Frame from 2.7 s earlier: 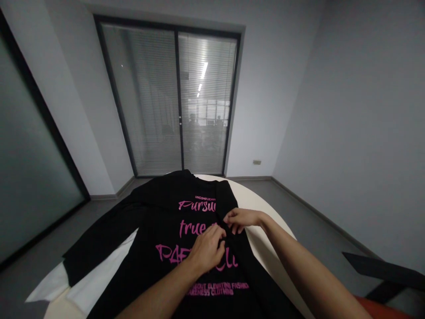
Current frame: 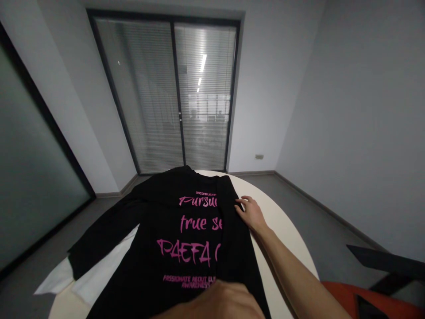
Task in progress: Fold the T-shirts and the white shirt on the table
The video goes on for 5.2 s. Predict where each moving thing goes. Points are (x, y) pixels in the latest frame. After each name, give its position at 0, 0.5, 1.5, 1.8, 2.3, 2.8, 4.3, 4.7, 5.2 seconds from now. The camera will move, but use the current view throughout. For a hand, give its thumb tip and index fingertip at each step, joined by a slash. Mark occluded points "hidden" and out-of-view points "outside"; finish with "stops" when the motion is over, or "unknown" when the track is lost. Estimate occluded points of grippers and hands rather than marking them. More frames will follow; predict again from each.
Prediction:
black T-shirt with pink lettering: (198, 239) (197, 236) (196, 233) (196, 234) (196, 233) (196, 234) (194, 237) (187, 239) (187, 238)
left hand: outside (229, 268)/(233, 253) (214, 251)/(220, 241) (221, 266)/(236, 252) (232, 266)/(240, 255) (253, 279)/(257, 276) unknown
right hand: (236, 205)/(235, 201) (225, 207)/(227, 207) (220, 186)/(221, 186) (228, 187)/(233, 189) (227, 184)/(226, 181) (230, 185)/(226, 181) (232, 202)/(231, 198) (211, 211)/(217, 212) (206, 208)/(212, 202)

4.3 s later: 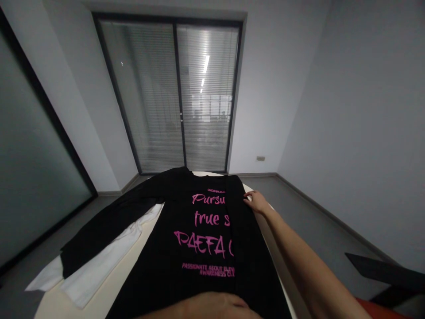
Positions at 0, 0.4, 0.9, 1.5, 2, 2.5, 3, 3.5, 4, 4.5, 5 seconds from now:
right hand: (245, 200)/(243, 196) (226, 208)/(231, 209) (222, 205)/(225, 200) (221, 198)/(224, 198) (221, 201)/(223, 199) (221, 198)/(223, 199) (221, 198)/(222, 199) (221, 199)/(222, 199) (221, 199)/(222, 199) (215, 202)/(217, 198) (205, 210)/(205, 203)

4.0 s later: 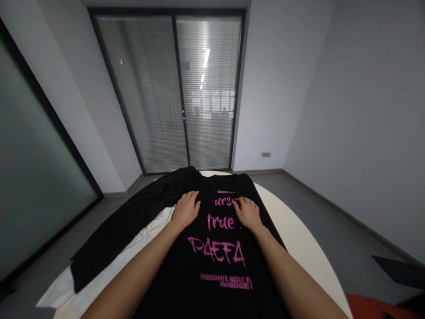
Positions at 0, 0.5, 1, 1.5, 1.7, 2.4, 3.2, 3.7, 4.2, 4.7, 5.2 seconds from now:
black T-shirt with pink lettering: (219, 237) (219, 237) (218, 236) (218, 237) (219, 238) (227, 240) (234, 243) (234, 244) stops
left hand: (199, 202)/(200, 192) (178, 203)/(177, 195) (179, 199)/(177, 196) (187, 201)/(188, 191) (197, 210)/(200, 195) (209, 235)/(221, 229) (223, 280)/(227, 274) outside outside outside outside
right hand: (234, 202)/(235, 201) (228, 206)/(229, 201) (218, 214)/(217, 206) (208, 220)/(205, 207) (210, 216)/(209, 199) (215, 209)/(215, 201) (223, 204)/(221, 200) (226, 206)/(225, 203) (225, 207)/(225, 203) (230, 205)/(230, 203) (230, 207)/(230, 203)

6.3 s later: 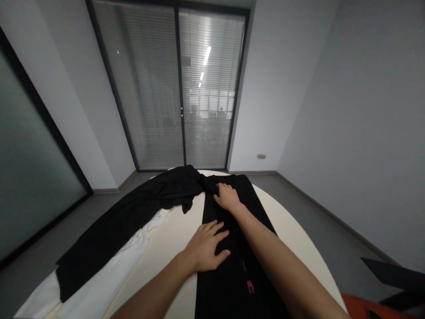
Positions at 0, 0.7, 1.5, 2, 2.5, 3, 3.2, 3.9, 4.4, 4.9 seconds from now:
black T-shirt with pink lettering: (239, 242) (231, 226) (233, 226) (234, 221) (234, 222) (238, 235) (239, 239) (240, 240) (239, 237) (242, 246)
left hand: (227, 253)/(229, 232) (215, 238)/(223, 229) (215, 239)/(224, 230) (215, 238)/(224, 230) (216, 240)/(227, 228) (219, 243)/(228, 229) (219, 243)/(228, 230) (220, 251)/(231, 235) (220, 248)/(230, 232) (233, 259)/(245, 247)

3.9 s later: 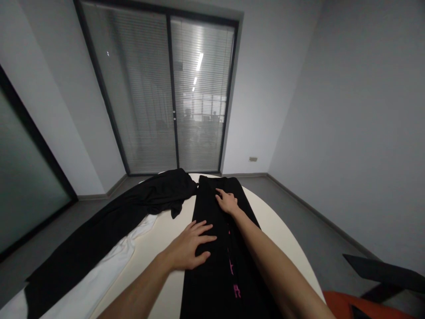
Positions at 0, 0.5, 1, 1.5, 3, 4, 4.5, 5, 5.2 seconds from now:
black T-shirt with pink lettering: (228, 243) (228, 240) (230, 248) (233, 257) (231, 256) (229, 254) (230, 256) stops
left hand: (207, 255)/(218, 238) (207, 252)/(217, 235) (219, 262)/(231, 250) outside outside (189, 248)/(191, 243) (192, 255)/(195, 252) (187, 282)/(193, 274) (195, 272)/(194, 274)
right hand: (216, 196)/(217, 190) (218, 193)/(217, 188) (231, 206)/(234, 209) (229, 218)/(232, 222) (229, 217)/(225, 218) (250, 219)/(249, 211) (247, 220)/(247, 217) (256, 232)/(265, 239) (256, 240)/(264, 246)

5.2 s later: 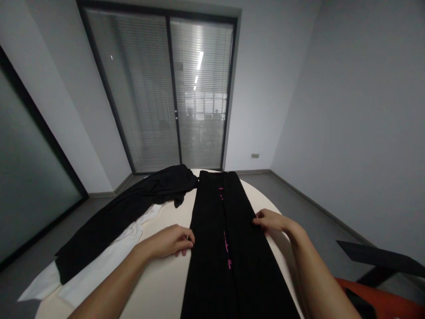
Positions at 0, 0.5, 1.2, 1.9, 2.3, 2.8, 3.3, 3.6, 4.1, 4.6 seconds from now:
black T-shirt with pink lettering: (227, 237) (226, 235) (221, 233) (221, 236) (221, 234) stops
left hand: (195, 245)/(194, 249) (196, 224)/(196, 213) (193, 214)/(189, 208) (187, 215)/(186, 211) (190, 213)/(191, 201) (193, 216)/(194, 203) (182, 225)/(190, 218) (202, 268)/(201, 254) (210, 288)/(212, 277) (217, 290)/(219, 284)
right hand: (251, 223)/(258, 228) (250, 200)/(251, 202) (251, 220)/(242, 203) (266, 228)/(249, 213) (256, 215)/(245, 200) (245, 211)/(241, 204) (239, 216)/(238, 216) (227, 243)/(226, 240) (230, 264)/(223, 256) (229, 270)/(222, 256)

